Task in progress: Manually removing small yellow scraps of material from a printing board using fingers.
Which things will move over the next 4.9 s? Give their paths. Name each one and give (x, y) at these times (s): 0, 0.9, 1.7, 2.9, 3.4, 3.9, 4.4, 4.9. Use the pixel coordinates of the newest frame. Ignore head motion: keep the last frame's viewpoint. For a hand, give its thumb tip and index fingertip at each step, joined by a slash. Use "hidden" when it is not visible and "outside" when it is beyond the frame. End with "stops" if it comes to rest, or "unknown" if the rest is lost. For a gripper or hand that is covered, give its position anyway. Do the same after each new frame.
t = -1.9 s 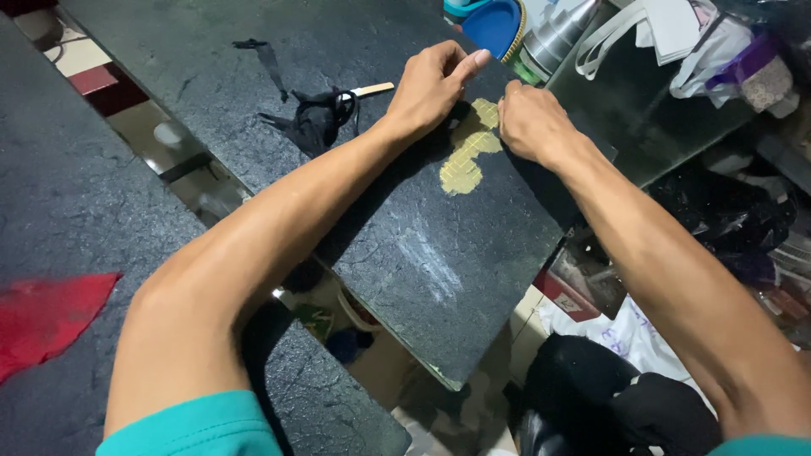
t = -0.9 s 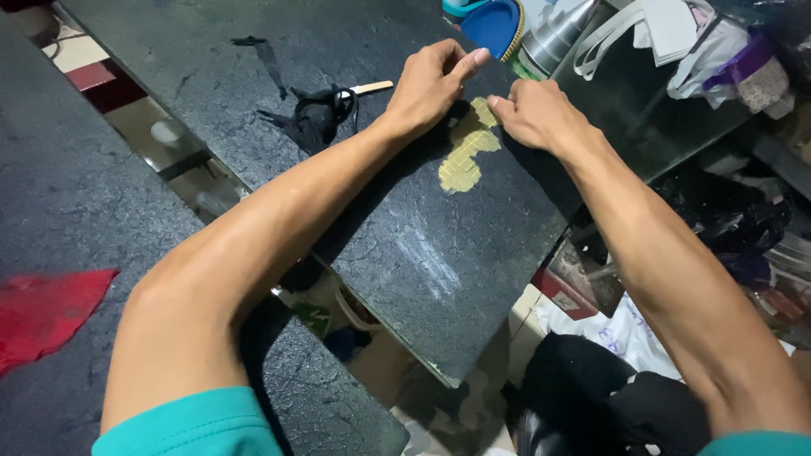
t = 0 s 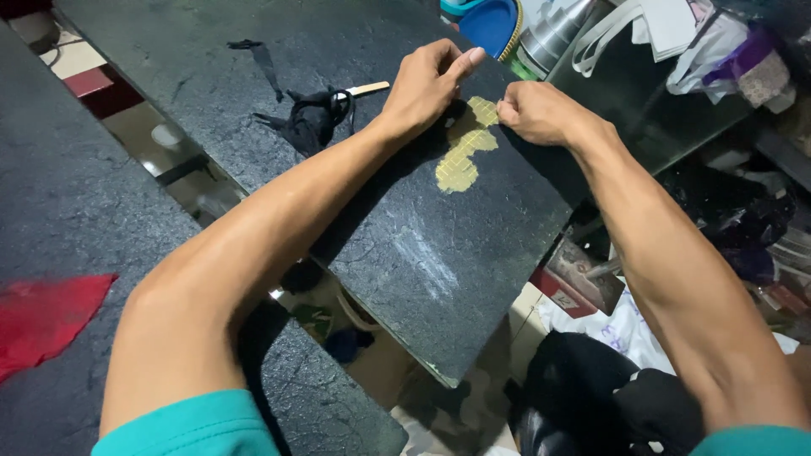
small dark wad of peeled scraps: hidden hidden hidden (463, 80) (468, 82) (471, 77) (475, 81) (482, 75)
left hand: (480, 52)/(455, 79) (481, 51)/(465, 79) (481, 53)/(464, 81) (468, 80)/(485, 58) (477, 70)/(489, 61) (479, 60)/(488, 65) (486, 59)/(492, 66) (494, 80)/(489, 69)
right hand: (499, 104)/(520, 118) (493, 98)/(517, 116) (511, 110)/(521, 119) (509, 53)/(515, 77) (513, 50)/(500, 73) (515, 37)/(513, 79) (501, 33)/(520, 89) (481, 42)/(504, 98)

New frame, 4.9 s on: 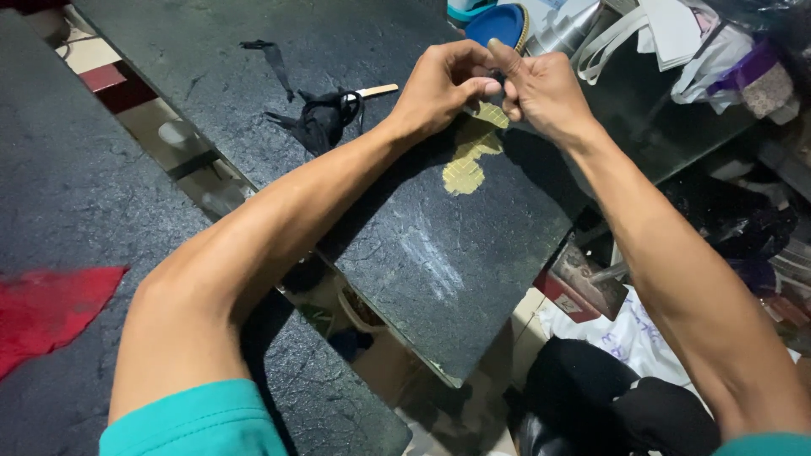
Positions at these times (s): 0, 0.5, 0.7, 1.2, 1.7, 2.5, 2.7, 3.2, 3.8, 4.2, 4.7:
small dark wad of peeled scraps: (490, 79) (493, 83) (495, 82) (483, 76) (470, 71) (461, 60) (462, 59) (461, 66) stops
left hand: (502, 84)/(497, 73) (501, 94)/(499, 71) (503, 91)/(500, 68) (500, 88)/(503, 62) (473, 48)/(480, 64) (450, 62)/(473, 39) (458, 59)/(473, 39) (461, 55)/(471, 38) (466, 45)/(471, 63) (466, 46)/(469, 67) (467, 46)/(469, 70)
right hand: (491, 47)/(511, 102) (486, 49)/(508, 108) (488, 47)/(509, 112) (506, 38)/(517, 95) (588, 7)/(580, 25) (488, 101)/(494, 101) (487, 96)/(499, 105) (494, 91)/(505, 107) (489, 93)/(498, 102) (497, 89)/(506, 104) (485, 98)/(491, 99)

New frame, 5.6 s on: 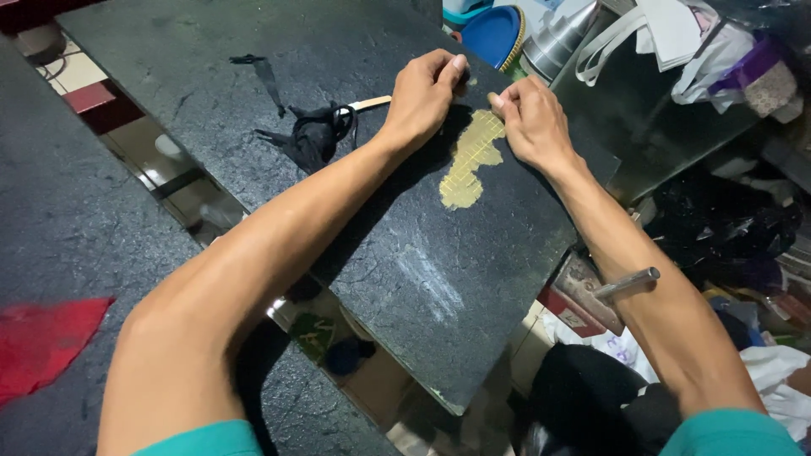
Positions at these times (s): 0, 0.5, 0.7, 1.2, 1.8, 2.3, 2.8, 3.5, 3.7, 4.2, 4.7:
right hand: (494, 97)/(507, 108) (488, 101)/(507, 113) (497, 98)/(508, 113) (498, 98)/(512, 114) (485, 105)/(500, 110) (496, 98)/(508, 116) (496, 91)/(511, 117) (499, 99)/(515, 120) (501, 99)/(514, 123) (496, 103)/(508, 113) (504, 100)/(514, 118)

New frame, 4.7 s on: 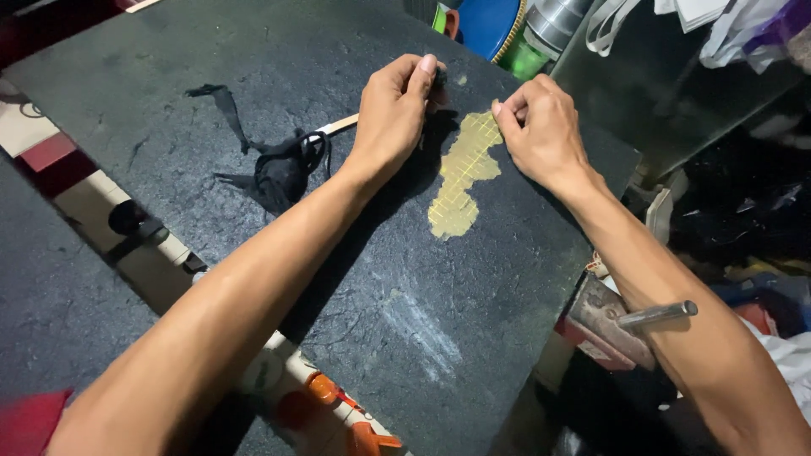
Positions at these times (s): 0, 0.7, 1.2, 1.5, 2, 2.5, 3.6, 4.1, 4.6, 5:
right hand: (497, 102)/(510, 122) (502, 100)/(513, 122) (483, 114)/(497, 115) (498, 98)/(510, 117) (503, 95)/(514, 115) (484, 106)/(504, 119) (473, 112)/(498, 119) (508, 87)/(522, 111) (485, 107)/(503, 121) (502, 101)/(517, 126)

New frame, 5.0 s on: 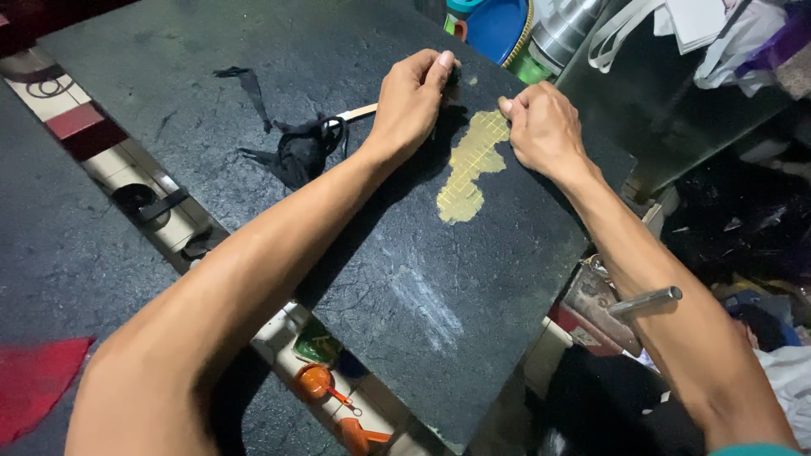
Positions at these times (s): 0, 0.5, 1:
left hand: (450, 55)/(451, 84) (448, 54)/(458, 77) (467, 65)/(476, 79)
right hand: (510, 102)/(522, 126) (526, 88)/(529, 114) (529, 72)/(530, 101)

